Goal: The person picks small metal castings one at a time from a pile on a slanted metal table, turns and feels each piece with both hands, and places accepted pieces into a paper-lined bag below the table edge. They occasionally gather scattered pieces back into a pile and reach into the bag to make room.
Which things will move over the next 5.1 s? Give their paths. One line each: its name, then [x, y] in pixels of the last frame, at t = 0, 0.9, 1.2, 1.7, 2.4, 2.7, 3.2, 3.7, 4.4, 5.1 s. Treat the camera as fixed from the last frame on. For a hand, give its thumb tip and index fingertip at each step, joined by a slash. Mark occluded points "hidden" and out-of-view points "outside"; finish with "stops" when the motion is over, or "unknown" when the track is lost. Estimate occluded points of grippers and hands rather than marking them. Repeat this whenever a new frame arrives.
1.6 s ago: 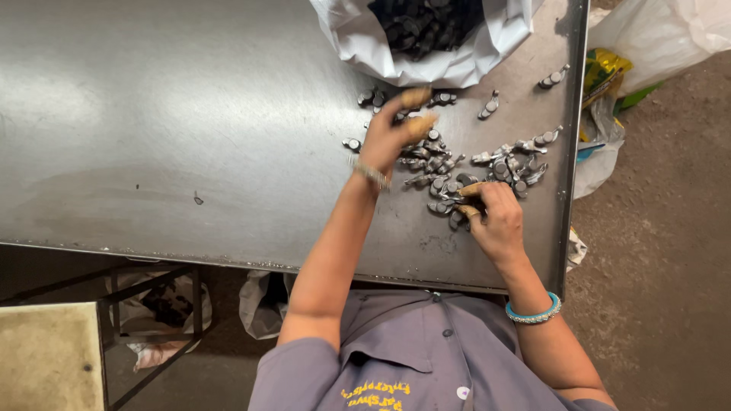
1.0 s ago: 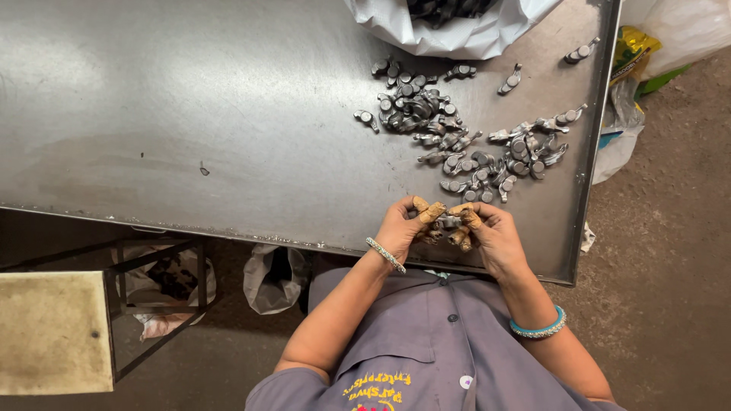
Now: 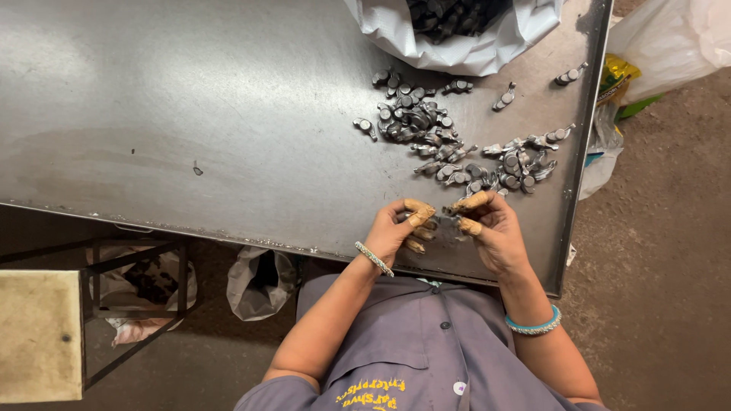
small metal casting: hidden [464, 206] [464, 206] [454, 218] [449, 220] [467, 225] [417, 239] hidden hidden hidden
small metal casting: [428, 169] [428, 169] [428, 169] [428, 169] [423, 176] [418, 205] [415, 247] hidden hidden hidden
small metal casting: hidden hidden hidden hidden hidden hidden hidden [450, 227] [458, 234] [472, 231]
left hand: [425, 213]/[429, 211] [431, 222]/[434, 219] [430, 220]/[438, 216] [428, 193]/[431, 179] [426, 184]/[424, 170] [434, 208]/[432, 190] [423, 210]/[439, 218] [399, 210]/[404, 196] [425, 225]/[433, 217] [424, 225]/[434, 221]
right hand: [463, 221]/[469, 204] [473, 231]/[467, 216] [468, 229]/[463, 219] [445, 228]/[450, 212] [440, 225]/[450, 214] [484, 229]/[478, 215] [456, 219]/[458, 201] [439, 240]/[447, 218] [470, 237]/[472, 213] [485, 236]/[479, 221]

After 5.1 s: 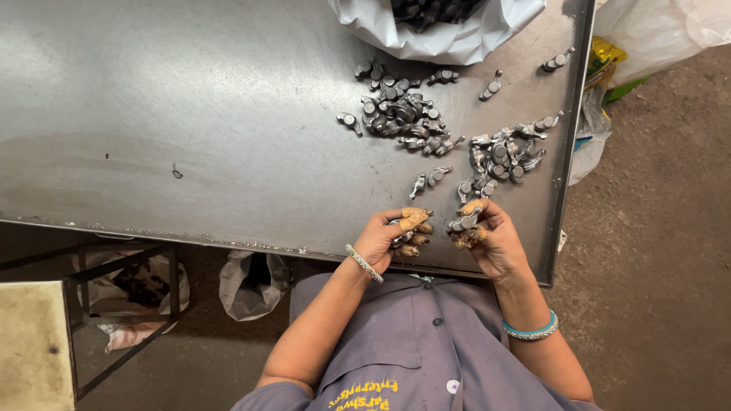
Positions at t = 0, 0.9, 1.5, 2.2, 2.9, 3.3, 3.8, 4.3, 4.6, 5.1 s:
small metal casting: [463, 223] [385, 227] [396, 231] [391, 222] hidden hidden hidden hidden hidden hidden
small metal casting: [437, 175] [438, 184] [450, 218] [449, 223] [446, 216] [431, 223] [405, 233] hidden hidden hidden
small metal casting: hidden hidden hidden hidden hidden [462, 191] [462, 191] [427, 212] [423, 213] [430, 219]
left hand: [414, 219]/[425, 214] [386, 204]/[401, 203] [397, 210]/[414, 213] [394, 196]/[411, 202] [453, 144]/[453, 108] [415, 228]/[418, 212] [403, 212]/[405, 209] [422, 201]/[412, 175] [412, 186]/[411, 171] [415, 215]/[418, 205]
right hand: [476, 228]/[469, 213] [443, 192]/[438, 174] [462, 223]/[459, 206] [458, 225]/[466, 203] [454, 224]/[453, 204] [444, 225]/[437, 212] [433, 241]/[427, 226] [443, 223]/[446, 204] [438, 220]/[439, 198] [443, 224]/[443, 211]

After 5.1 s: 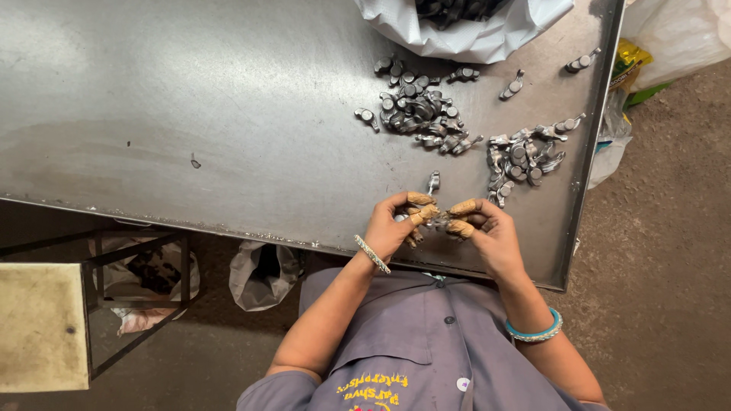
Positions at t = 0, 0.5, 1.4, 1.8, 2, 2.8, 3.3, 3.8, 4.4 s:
small metal casting: [433, 183] [433, 183] [468, 211] [415, 240] [404, 236] [407, 235] [417, 244] [426, 104] hidden
small metal casting: [442, 218] [448, 226] [398, 234] hidden hidden hidden hidden hidden hidden
small metal casting: hidden hidden hidden [477, 211] [477, 211] [484, 215] [462, 227] [509, 242] [514, 240]
pile of metal castings: [524, 158] [524, 158] [524, 158] [524, 158] [524, 158] [524, 158] [524, 158] [524, 158] [492, 158]
left hand: [428, 214]/[431, 204] [430, 218]/[430, 215] [412, 205]/[423, 206] [420, 202]/[436, 230] [410, 197]/[422, 221] [417, 201]/[430, 217] [432, 214]/[445, 219] [441, 56]/[447, 69] [460, 172]/[495, 130]
right hand: [455, 224]/[455, 210] [463, 219]/[459, 216] [483, 215]/[473, 205] [455, 236]/[454, 222] [475, 227]/[497, 205] [499, 220]/[482, 209] [464, 235]/[459, 218] [498, 232]/[513, 208] [489, 188]/[510, 119]

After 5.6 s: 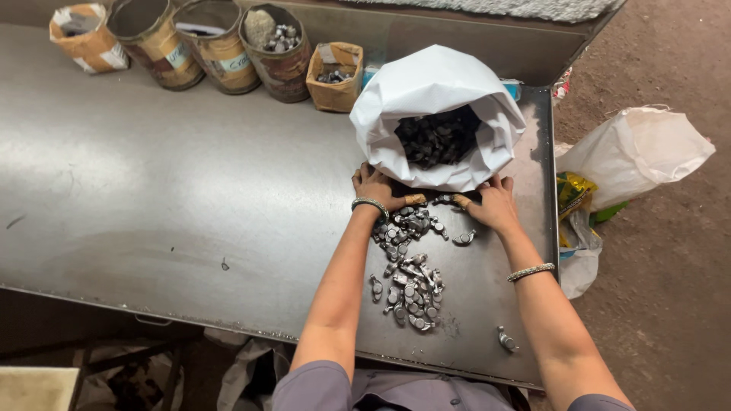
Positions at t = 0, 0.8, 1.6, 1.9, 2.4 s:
white sack of castings: [437, 120] [430, 167] stops
small metal casting: [506, 339] [506, 339] [460, 321] [464, 325] [477, 322]
pile of metal castings: [403, 226] [413, 249] [404, 238] stops
left hand: [420, 202]/[395, 159] [406, 256]/[405, 227] [413, 328]/[394, 266] [413, 318]/[396, 256] [401, 318]/[390, 263]
right hand: [455, 197]/[471, 185] [442, 250]/[436, 227] [469, 333]/[464, 317] [458, 337]/[466, 311] [490, 325]/[481, 316]

